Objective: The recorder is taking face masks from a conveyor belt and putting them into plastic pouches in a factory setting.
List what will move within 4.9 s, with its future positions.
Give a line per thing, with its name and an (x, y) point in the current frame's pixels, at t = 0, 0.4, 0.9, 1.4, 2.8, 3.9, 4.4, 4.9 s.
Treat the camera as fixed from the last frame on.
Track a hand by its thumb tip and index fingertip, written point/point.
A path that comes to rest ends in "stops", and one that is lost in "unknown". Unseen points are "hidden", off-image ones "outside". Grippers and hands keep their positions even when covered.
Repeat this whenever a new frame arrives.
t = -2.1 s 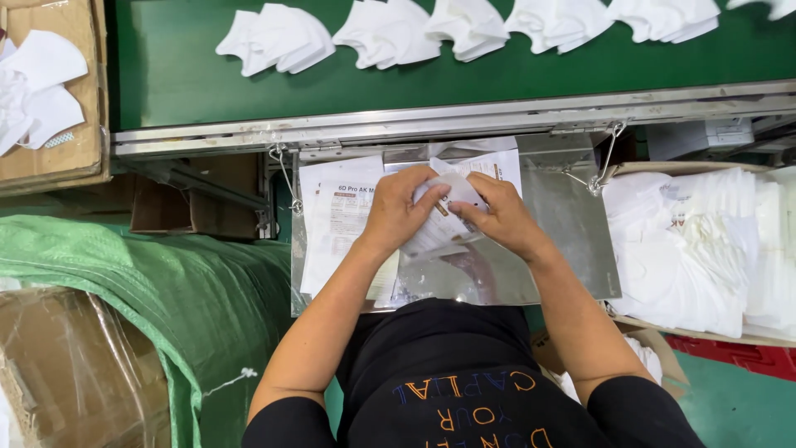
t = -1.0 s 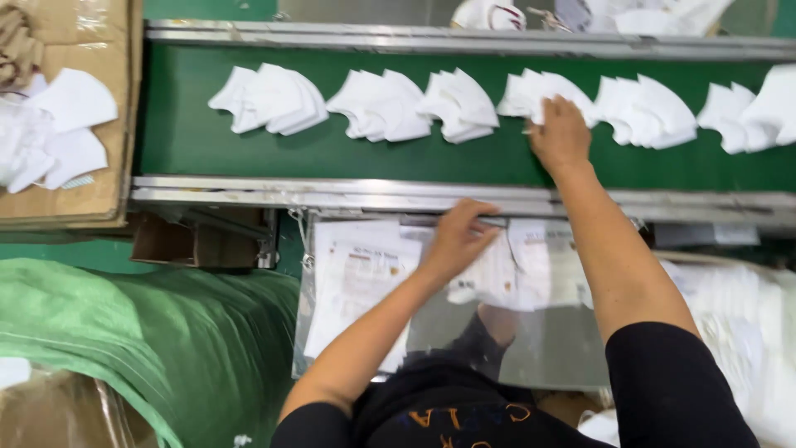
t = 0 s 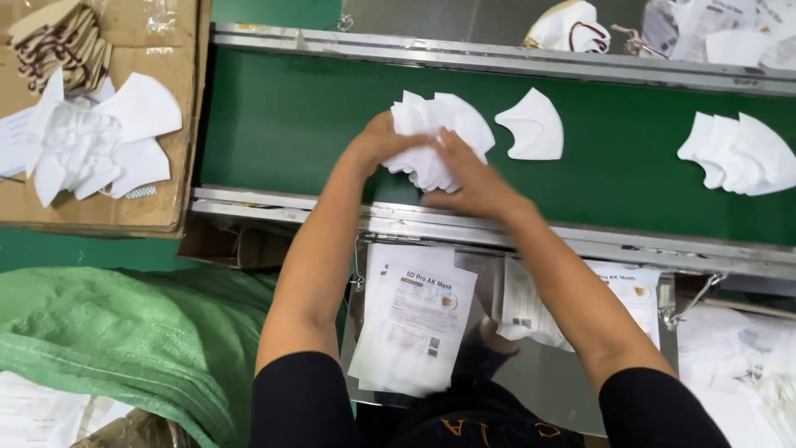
printed plastic mask pouch: (417, 326) (417, 326) (417, 326) (417, 326) (417, 326) (417, 326) (417, 326) (451, 332)
stack of white face masks: (438, 139) (482, 159) (521, 181) (509, 181) (549, 236) (520, 382) (521, 371) (557, 318)
left hand: (425, 133)/(418, 127) (475, 147)/(463, 134) (512, 210)/(516, 132) (495, 208)/(493, 135) (415, 201)/(423, 161) (500, 391)/(529, 343) (504, 387)/(526, 345) (452, 276)/(449, 272)
right hand: (461, 161)/(475, 123) (567, 155)/(568, 137) (510, 224)/(545, 127) (491, 189)/(519, 123) (541, 237)/(538, 227) (516, 398)/(535, 354) (505, 388)/(526, 347) (571, 314)/(561, 293)

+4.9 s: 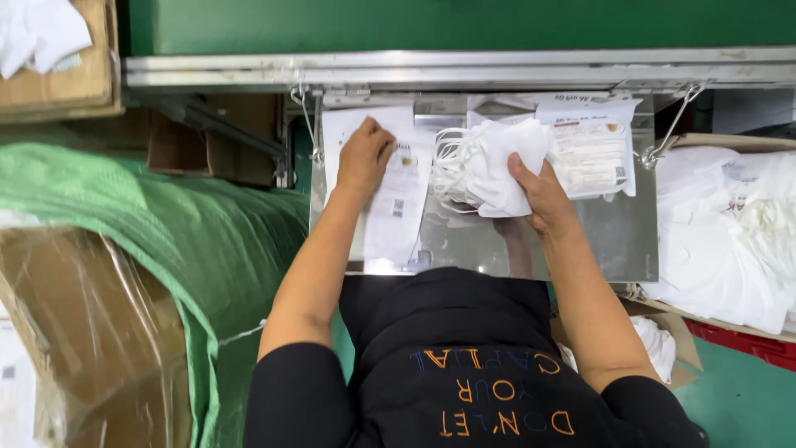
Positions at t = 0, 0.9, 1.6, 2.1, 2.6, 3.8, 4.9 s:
printed plastic mask pouch: (398, 199) (432, 185) (435, 198) (440, 180) (415, 188) (457, 178) (466, 163)
stack of white face masks: (504, 165) (510, 112) (480, 121) (480, 89) (478, 98) (476, 127) hidden
left hand: (394, 144)/(390, 140) (448, 175)/(440, 162) (467, 190)/(468, 183) (474, 170)/(474, 159) (457, 170)/(458, 159) (463, 173)/(443, 118) (461, 138)/(458, 130)
right hand: (514, 155)/(508, 140) (498, 137)/(509, 104) (476, 131)/(473, 101) (496, 124)/(479, 83) (487, 115)/(469, 84) (500, 162)/(490, 142) (483, 155)/(480, 129)

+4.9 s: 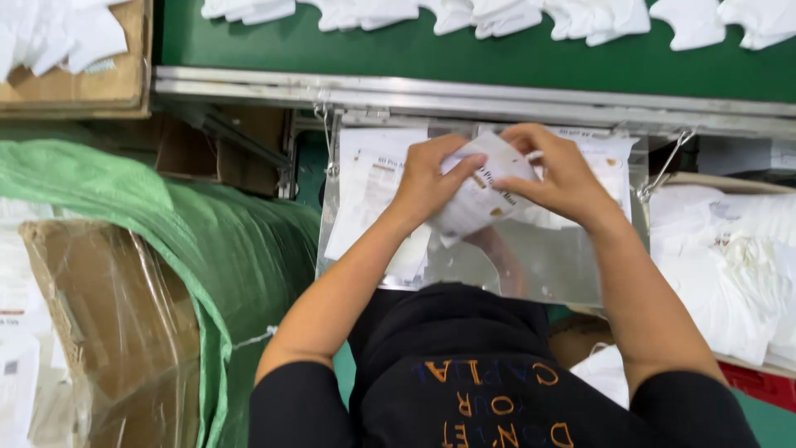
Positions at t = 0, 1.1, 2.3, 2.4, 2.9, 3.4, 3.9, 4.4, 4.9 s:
printed plastic mask pouch: (479, 187) (575, 184) stops
stack of white face masks: (249, 10) (226, 14) outside outside outside outside (483, 51) (466, 230) (455, 233)
left hand: (479, 162)/(475, 155) (220, 7)/outside outside/(273, 13) outside (391, 78)/outside (392, 50)/outside (329, 96)/(314, 72) (446, 266)/(455, 189) (447, 241)/(447, 201)
right hand: (498, 180)/(496, 155) (573, 96)/(621, 69) (296, 26)/outside (302, 66)/outside (377, 62)/outside (377, 25)/outside (458, 86)/(461, 64) (447, 239)/(460, 213) (456, 241)/(468, 197)

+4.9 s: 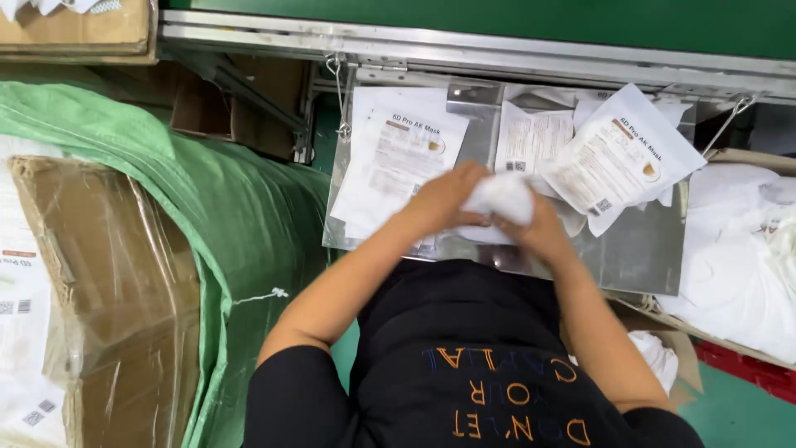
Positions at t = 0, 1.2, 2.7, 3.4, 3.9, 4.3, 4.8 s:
printed plastic mask pouch: (619, 158) (619, 158) (619, 158) (619, 158) (619, 158) (641, 176) (626, 145)
printed plastic mask pouch: (400, 162) (425, 167) (487, 198) (501, 190) (491, 200) (533, 144) (533, 177)
stack of white face masks: (500, 202) (514, 142) (503, 166) hidden hidden hidden hidden
left hand: (479, 211)/(484, 169) (460, 155)/(467, 132) (495, 191)/(480, 151) (510, 157)/(503, 151) (509, 165)/(502, 158) (507, 97)/(498, 99) outside
right hand: (489, 212)/(507, 166) (556, 143)/(546, 104) (523, 199)/(511, 185) (509, 174)/(523, 159) (499, 189)/(509, 181) (652, 201)/(680, 199) outside

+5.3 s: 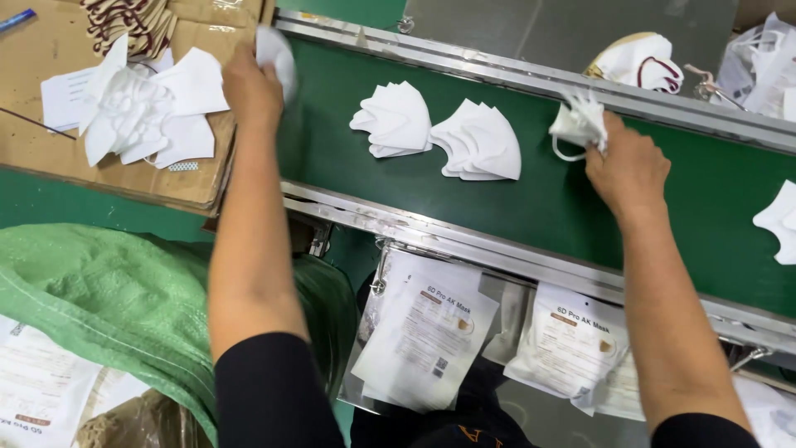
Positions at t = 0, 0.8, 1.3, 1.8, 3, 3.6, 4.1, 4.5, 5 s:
printed plastic mask pouch: (425, 339) (425, 339) (425, 339) (425, 339) (425, 339) (433, 335) (467, 338) (484, 348) (490, 315)
stack of white face masks: (580, 124) (479, 143) (568, 167) (551, 153) outside (588, 379) (595, 367) (550, 343) outside
left hand: (281, 66)/(271, 58) (469, 122)/(469, 125) (518, 203)/(533, 130) (504, 182)/(520, 122) (512, 367)/(526, 320) (438, 292)/(439, 289) (462, 318)/(469, 312) (468, 337)/(473, 332) (506, 354)/(516, 350)
right hand: (582, 148)/(592, 120) (467, 193)/(504, 129) (508, 203)/(568, 112) (505, 191)/(537, 121) (526, 358)/(536, 327) (575, 316)/(588, 282) (550, 304)/(559, 274) (507, 315)/(515, 277) (588, 353)/(573, 304)

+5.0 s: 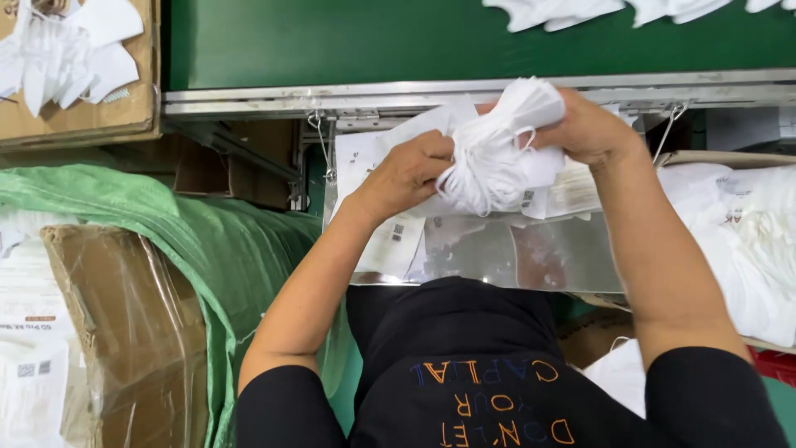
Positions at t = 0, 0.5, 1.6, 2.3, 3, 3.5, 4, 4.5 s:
printed plastic mask pouch: (575, 187) (575, 187) (575, 187) (575, 187) (606, 151) hidden hidden hidden
printed plastic mask pouch: (521, 202) (521, 202) (521, 202) (521, 202) (496, 149) hidden hidden hidden
printed plastic mask pouch: (417, 143) (436, 170) (441, 225) (456, 235) (547, 157) hidden hidden hidden
stack of white face masks: (504, 147) (474, 128) (486, 195) hidden hidden hidden hidden hidden
left hand: (451, 184)/(456, 175) (465, 181)/(469, 170) (489, 217)/(475, 185) (478, 196)/(473, 193) (519, 146)/(470, 123) (504, 83)/outside (178, 75)/(132, 38) outside
right hand: (520, 152)/(494, 111) (485, 163)/(461, 107) (514, 230)/(500, 206) (482, 212)/(486, 194) (604, 161)/(628, 142) outside outside (473, 23)/outside

